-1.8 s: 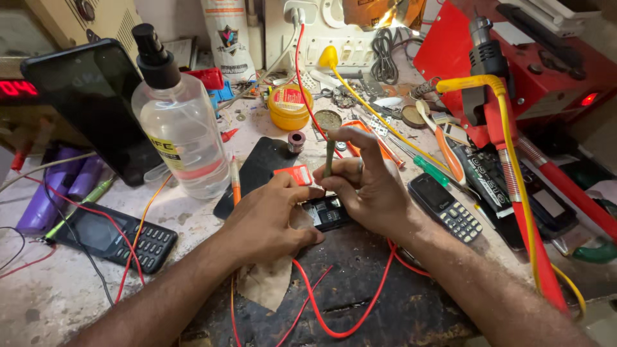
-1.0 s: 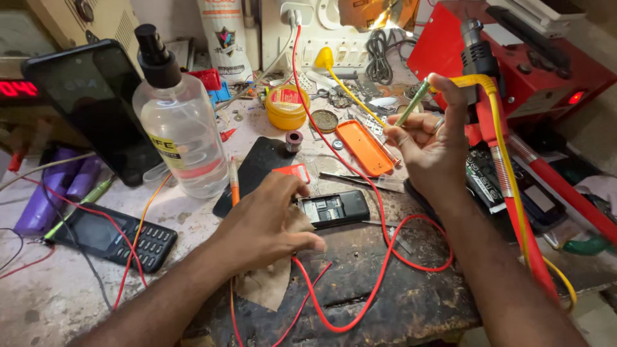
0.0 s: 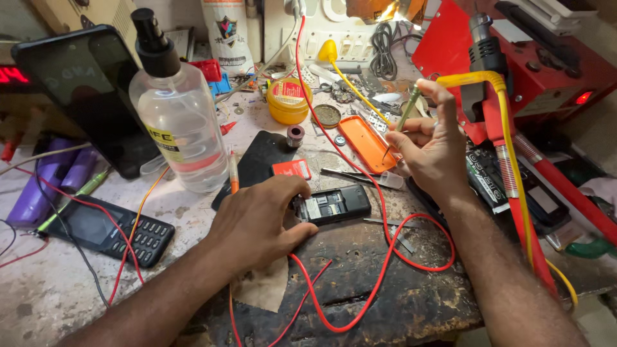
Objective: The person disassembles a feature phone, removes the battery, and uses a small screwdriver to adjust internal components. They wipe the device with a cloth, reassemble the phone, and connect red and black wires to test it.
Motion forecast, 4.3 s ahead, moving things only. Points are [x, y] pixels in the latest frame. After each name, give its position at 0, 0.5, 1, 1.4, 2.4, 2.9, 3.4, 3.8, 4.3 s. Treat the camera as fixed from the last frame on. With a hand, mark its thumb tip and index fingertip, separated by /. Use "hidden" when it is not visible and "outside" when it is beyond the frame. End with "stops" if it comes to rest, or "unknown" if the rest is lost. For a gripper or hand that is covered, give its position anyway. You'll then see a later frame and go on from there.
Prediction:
small green screwdriver: [405, 116] [363, 140] [354, 146] [354, 148] [348, 162] [345, 170] [351, 189] [349, 187] [356, 182]
left hand: [312, 232]/[307, 190] [321, 234]/[301, 185] [332, 215]/[319, 200] [326, 208]/[317, 200] [311, 228]/[298, 187] [310, 229]/[300, 195] stops
right hand: [389, 134]/[421, 87] [354, 166]/[383, 100] [345, 169]/[378, 101] [343, 174]/[378, 105] [344, 192]/[356, 136] [341, 198]/[353, 145] [363, 179]/[381, 161] [343, 198]/[359, 169] [344, 198]/[371, 166]

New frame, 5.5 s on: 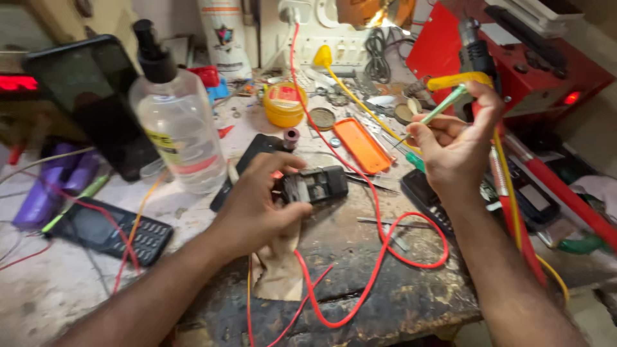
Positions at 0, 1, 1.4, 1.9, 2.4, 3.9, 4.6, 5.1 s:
small green screwdriver: [434, 113] [400, 129] [402, 121] [354, 123] [347, 125] [339, 151] stops
black feature phone with dark keys: [316, 185] [318, 209] [319, 211] [318, 218] [315, 217] stops
left hand: [307, 208]/[302, 166] [310, 190]/[303, 167] [316, 186]/[310, 165] [317, 188]/[318, 168] [314, 190]/[318, 170] [313, 192]/[308, 162] [316, 191]/[302, 162] [317, 190]/[302, 168]
right hand: [413, 123]/[461, 87] [389, 142]/[417, 105] [385, 134]/[426, 91] [347, 132]/[379, 86] [341, 138]/[372, 91] [331, 158]/[366, 130] [331, 159]/[367, 126] [329, 165]/[358, 128]

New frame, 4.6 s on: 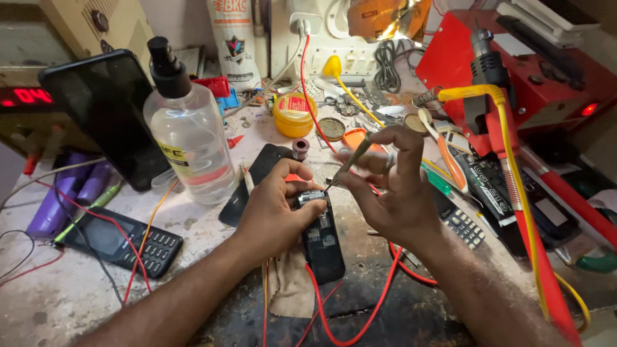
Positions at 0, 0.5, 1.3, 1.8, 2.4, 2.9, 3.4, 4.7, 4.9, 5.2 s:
small green screwdriver: [349, 162] [346, 164] [410, 119] [390, 122] [390, 124] [388, 124] [384, 131] [351, 153] stops
left hand: [323, 205]/[309, 176] [325, 205]/[309, 182] [328, 214]/[311, 173] [334, 210]/[324, 187] [333, 216]/[326, 197] [333, 218]/[327, 200] [329, 216]/[324, 195] stops
right hand: [340, 175]/[377, 142] [338, 181]/[368, 144] [398, 138]/[435, 89] [383, 130]/[412, 101] [385, 128]/[414, 99] [381, 129]/[407, 101] [381, 140]/[414, 97] [347, 164]/[370, 120] stops

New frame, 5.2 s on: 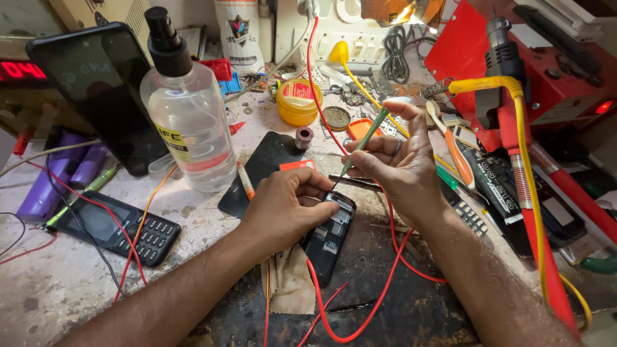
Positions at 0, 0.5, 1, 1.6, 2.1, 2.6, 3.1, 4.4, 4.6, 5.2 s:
small green screwdriver: [362, 145] [354, 156] [349, 172] [352, 169] [352, 159] [354, 160] [357, 165] [373, 137] [425, 111] [425, 139]
black feature phone with dark keys: [327, 237] [326, 239] [325, 240] [326, 241] [327, 241] [326, 243] [325, 245] [328, 239] [327, 235] [325, 192]
orange phone back cover: [364, 133] [364, 133] [364, 133] [364, 133] [364, 133] [364, 133] [364, 133] [364, 133] [364, 133] [391, 152]
left hand: [336, 207]/[328, 192] [334, 208]/[325, 182] [333, 208]/[321, 179] [333, 210]/[321, 179] [335, 211]/[322, 180] [335, 213]/[320, 183] [336, 213]/[317, 183] [337, 210]/[319, 178] [332, 202]/[318, 177] [305, 184]/[300, 163]
right hand: [357, 155]/[385, 109] [343, 176]/[375, 128] [365, 158]/[383, 144] [355, 166]/[378, 141] [339, 174]/[373, 129] [345, 174]/[373, 137] [349, 173]/[375, 137] [361, 157]/[384, 120] [416, 130]/[437, 97] [376, 175]/[390, 170]

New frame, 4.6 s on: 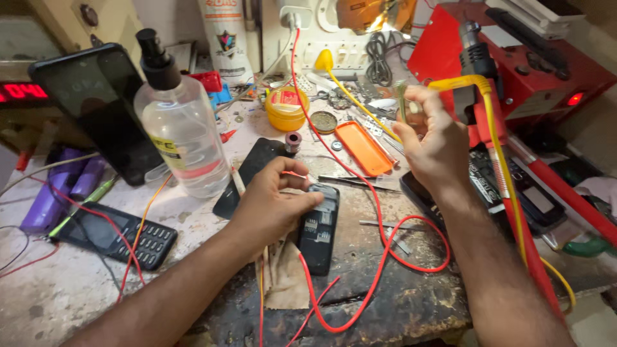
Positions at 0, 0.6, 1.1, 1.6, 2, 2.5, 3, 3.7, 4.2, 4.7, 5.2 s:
small green screwdriver: [401, 108] [403, 136] stops
black feature phone with dark keys: [317, 229] [311, 190] [309, 203] [294, 177] [319, 166] [316, 175] [324, 211] [350, 180] [320, 175] [244, 252] [223, 245]
orange phone back cover: [364, 147] [363, 145] [369, 116] [379, 160] [323, 186] [317, 174] [327, 210] hidden hidden hidden hidden
beige wiping cloth: [284, 272] [284, 272] [284, 272] [284, 272] [284, 272] [284, 272] [284, 272] [284, 272] [284, 272] [284, 272] [298, 259]
left hand: [320, 198]/[306, 175] [293, 183]/[288, 164] [302, 206]/[299, 177] [278, 156]/[299, 168] [321, 198]/[322, 173] [319, 197]/[319, 170] [342, 229]/[337, 193] [332, 193]/[338, 170] [337, 210]/[296, 166] [245, 253]/[195, 216] [260, 244]/[235, 229]
right hand: [395, 126]/[411, 94] [361, 171]/[375, 165] [401, 118]/[397, 125] [401, 120]/[394, 117] [353, 142]/[355, 133] [352, 150]/[337, 144] [349, 164]/[345, 175] [348, 143]/[343, 125] [324, 179]/[322, 180] [336, 167]/[333, 157] [301, 239]/[296, 218]

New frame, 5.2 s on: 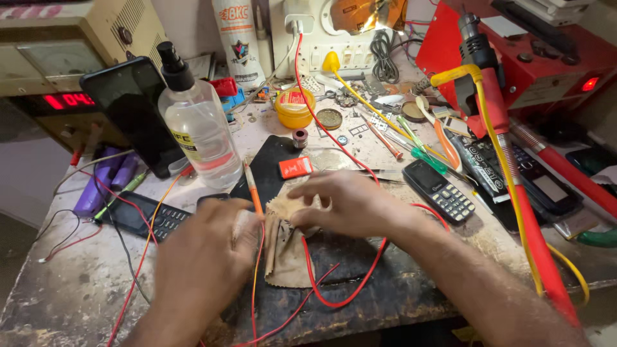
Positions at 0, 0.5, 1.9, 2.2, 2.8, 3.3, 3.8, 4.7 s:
black feature phone with dark keys: [212, 202] [213, 225] stops
beige wiping cloth: [291, 234] [493, 120] [580, 189] stops
red charging cable: [382, 246] [382, 246] hidden [213, 201] [218, 203] stops
black feature phone with white keys: [438, 192] [438, 192] [438, 192] [438, 192] [438, 192] [441, 194] [348, 185] [313, 183]
left hand: [263, 226]/[242, 213] [274, 280]/[274, 234] unknown
right hand: [301, 222]/[297, 204] [485, 133]/[481, 135] [243, 345]/[218, 333] outside/[180, 346] [381, 210]/[383, 193] [432, 206]/[450, 188] [350, 206]/[362, 187] [180, 16]/outside

